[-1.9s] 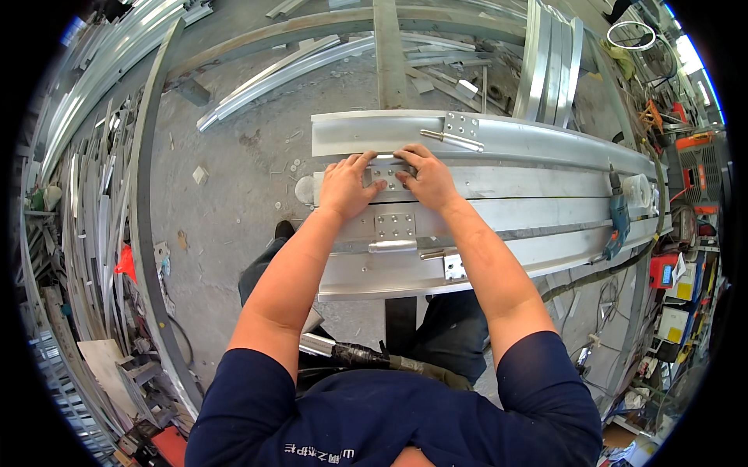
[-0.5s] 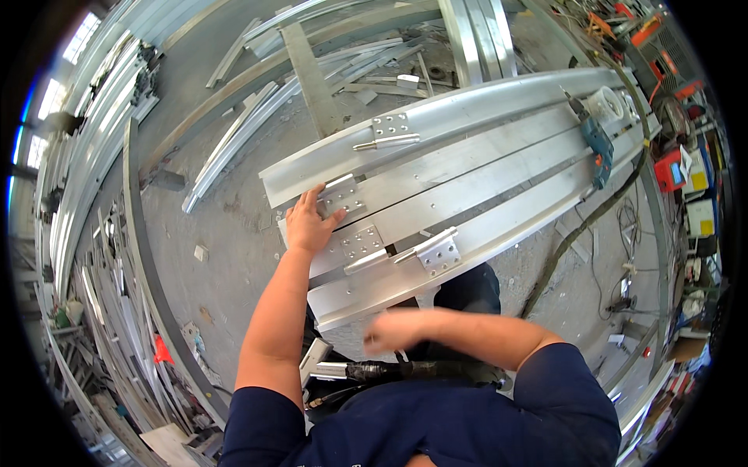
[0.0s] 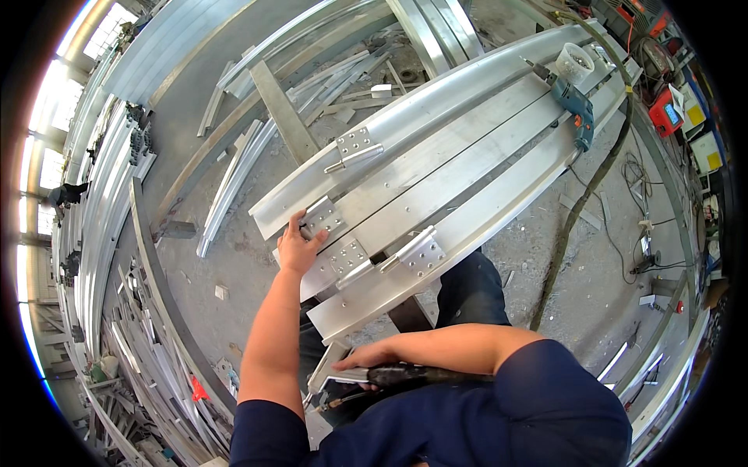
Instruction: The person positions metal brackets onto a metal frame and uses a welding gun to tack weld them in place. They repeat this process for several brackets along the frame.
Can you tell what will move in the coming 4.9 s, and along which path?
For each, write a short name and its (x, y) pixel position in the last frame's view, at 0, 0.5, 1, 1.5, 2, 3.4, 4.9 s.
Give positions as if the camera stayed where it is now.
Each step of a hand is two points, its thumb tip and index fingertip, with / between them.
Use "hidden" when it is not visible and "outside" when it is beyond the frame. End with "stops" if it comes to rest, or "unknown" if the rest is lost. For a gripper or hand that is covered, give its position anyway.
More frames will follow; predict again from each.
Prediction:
handheld welding gun: (332, 364) (461, 244) (394, 198) (388, 199) (388, 199) (492, 286) (533, 300)
left hand: (324, 235)/(302, 214) (328, 234)/(305, 215) (331, 234)/(309, 216) (331, 233)/(309, 214) (331, 233)/(310, 215) (291, 289)/(280, 284) (288, 360)/(292, 371)
right hand: (333, 369)/(348, 385) (479, 251)/(465, 276) (402, 201)/(410, 222) (397, 201)/(408, 225) (397, 201)/(407, 225) (514, 283)/(492, 305) (550, 315)/(510, 303)

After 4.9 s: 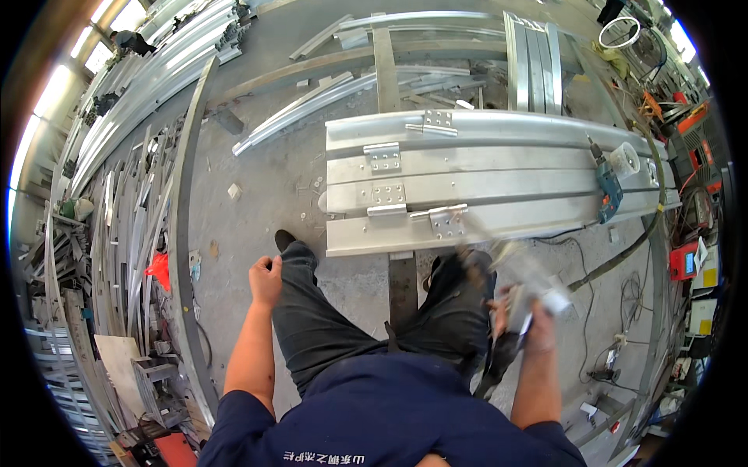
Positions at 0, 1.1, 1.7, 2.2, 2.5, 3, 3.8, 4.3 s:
handheld welding gun: (528, 280) (316, 173) (321, 179) (325, 179) (324, 180) (323, 187) (321, 193) (293, 204)
right hand: (533, 308)/(503, 289) (326, 211)/(345, 205) (326, 215)/(345, 212) (328, 214)/(347, 211) (328, 214)/(347, 212) (327, 221)/(347, 217) (327, 227)/(347, 226) (310, 244)/(322, 232)

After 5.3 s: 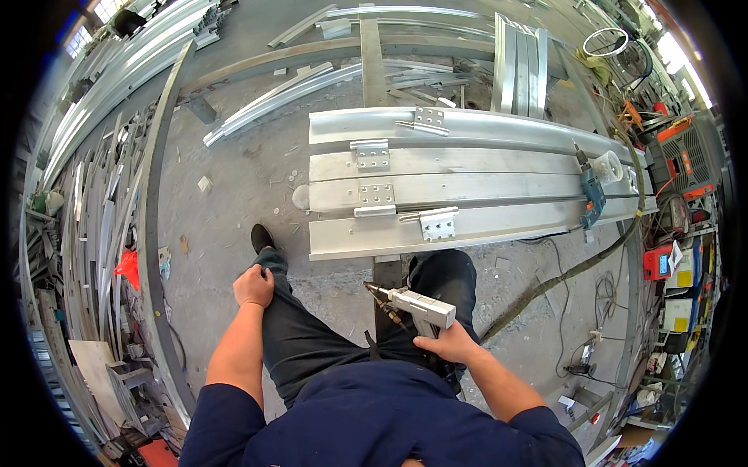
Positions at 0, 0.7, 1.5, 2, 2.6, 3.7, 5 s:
handheld welding gun: (422, 309) (441, 296) stops
metal hinge leaf with pin: (437, 224) (437, 224) (433, 211) (430, 211) (428, 211) (412, 218) (415, 219)
left hand: (267, 271)/(261, 277) (266, 271)/(260, 279) (267, 272)/(260, 280) (267, 271)/(260, 280) (268, 271)/(261, 278) (269, 271)/(262, 278) (340, 267)/(334, 259)
right hand: (415, 340)/(422, 312) (472, 292)/(476, 288) (424, 221)/(452, 205) (420, 220)/(449, 206) (419, 220)/(444, 206) (411, 228)/(429, 209) (427, 234)/(442, 208)

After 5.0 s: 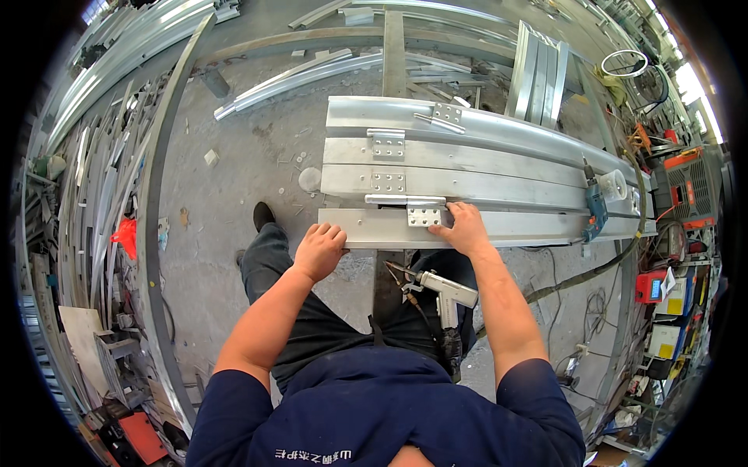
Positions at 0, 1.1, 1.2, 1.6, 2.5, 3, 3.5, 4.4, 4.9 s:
left hand: (344, 252)/(339, 243) (326, 207)/(315, 199) (311, 215)/(301, 210) (264, 243)/(255, 241) (273, 258)/(261, 249) (272, 259)/(260, 251) (274, 241)/(257, 235) (265, 238)/(248, 244) (266, 239)/(248, 244)
right hand: (433, 229)/(450, 205) (472, 229)/(481, 222) (475, 238)/(482, 234) (477, 255)/(471, 263) (479, 296)/(478, 293) (478, 273)/(481, 266) (472, 278)/(463, 273) (481, 279)/(464, 277) (482, 279)/(465, 277)

